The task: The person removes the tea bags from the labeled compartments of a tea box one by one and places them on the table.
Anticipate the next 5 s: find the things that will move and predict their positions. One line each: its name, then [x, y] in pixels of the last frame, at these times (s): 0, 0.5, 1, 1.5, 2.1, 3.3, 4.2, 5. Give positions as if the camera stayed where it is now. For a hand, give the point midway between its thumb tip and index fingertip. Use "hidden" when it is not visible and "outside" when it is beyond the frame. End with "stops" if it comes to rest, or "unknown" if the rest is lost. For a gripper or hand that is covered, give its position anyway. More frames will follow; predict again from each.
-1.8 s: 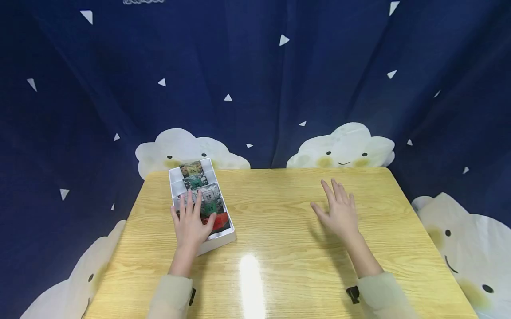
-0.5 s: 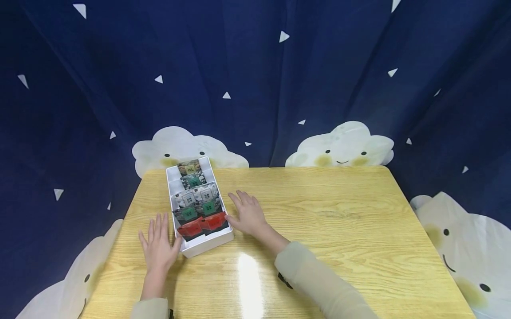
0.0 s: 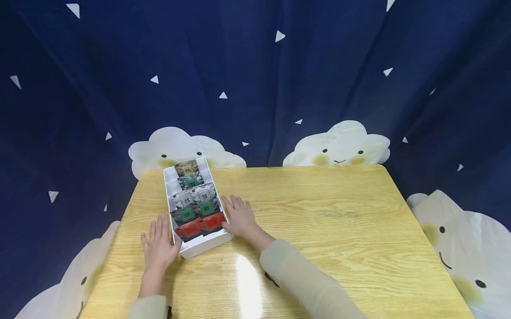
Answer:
white compartment tea box: [196, 206] [195, 207] [200, 208] [206, 212] [213, 219] [217, 222] stops
right hand: [225, 209] [224, 210] [228, 213] [235, 222] [241, 233] [243, 228] [243, 212] unknown

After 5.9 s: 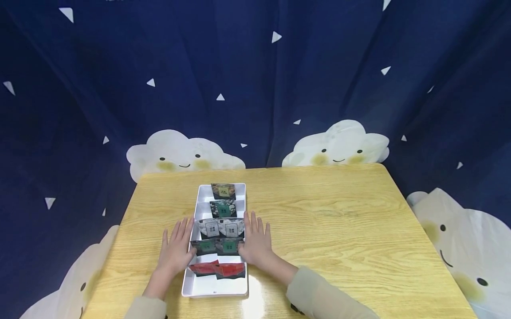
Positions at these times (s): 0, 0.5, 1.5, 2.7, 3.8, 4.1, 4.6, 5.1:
red tea bag: [231, 270] [231, 270] [231, 270] [231, 270] [226, 270] [225, 266] [238, 226] [258, 205]

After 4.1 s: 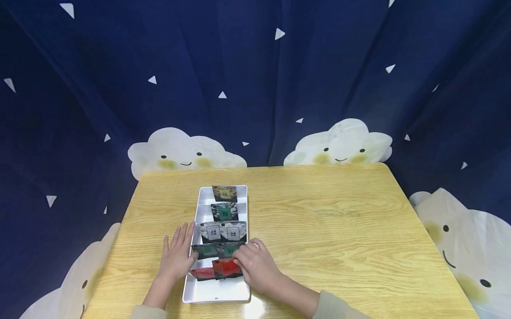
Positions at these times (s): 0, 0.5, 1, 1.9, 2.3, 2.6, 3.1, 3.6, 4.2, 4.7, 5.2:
red tea bag: [228, 269] [242, 229] [260, 206] [263, 218] stops
right hand: [237, 259] [253, 219] [270, 197] [270, 209] [273, 212] [273, 212] [273, 212] [270, 208] [258, 208] [231, 236] [215, 264]

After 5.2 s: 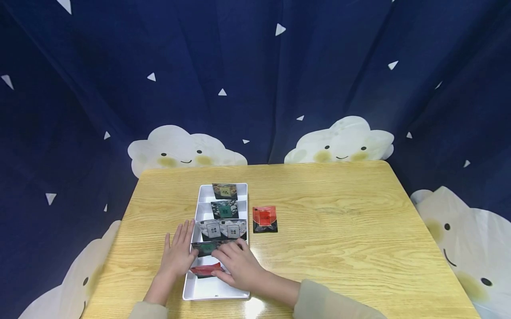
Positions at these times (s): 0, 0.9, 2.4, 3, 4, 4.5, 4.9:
red tea bag: [207, 270] [205, 271] [215, 262] [238, 230] [287, 210] [288, 214] [289, 218]
right hand: [215, 262] [214, 264] [227, 248] [251, 218] [297, 201] [296, 203] [296, 207]

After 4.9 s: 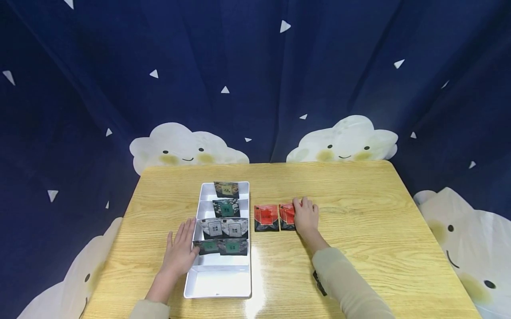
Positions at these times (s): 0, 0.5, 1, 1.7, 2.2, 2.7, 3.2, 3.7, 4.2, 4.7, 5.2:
green tea bag: [233, 247] [233, 247] [233, 247] [233, 247] [233, 247] [233, 247] [233, 247] [229, 245] [228, 244] [229, 243] [232, 232]
right hand: [298, 207] [298, 207] [298, 206] [286, 199] [256, 212] [238, 233] [234, 238] [234, 239] [235, 238] [235, 236] [240, 226]

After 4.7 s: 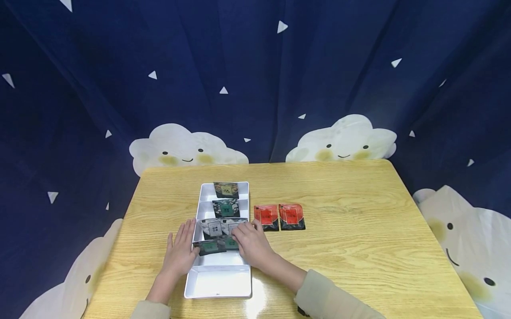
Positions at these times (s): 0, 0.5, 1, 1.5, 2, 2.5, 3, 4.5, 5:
green tea bag: [228, 243] [232, 232] [256, 214] [281, 201] [304, 200] [319, 210] [320, 214] stops
right hand: [235, 236] [240, 225] [264, 206] [291, 195] [313, 193] [327, 201] [326, 204] [318, 204] [320, 199]

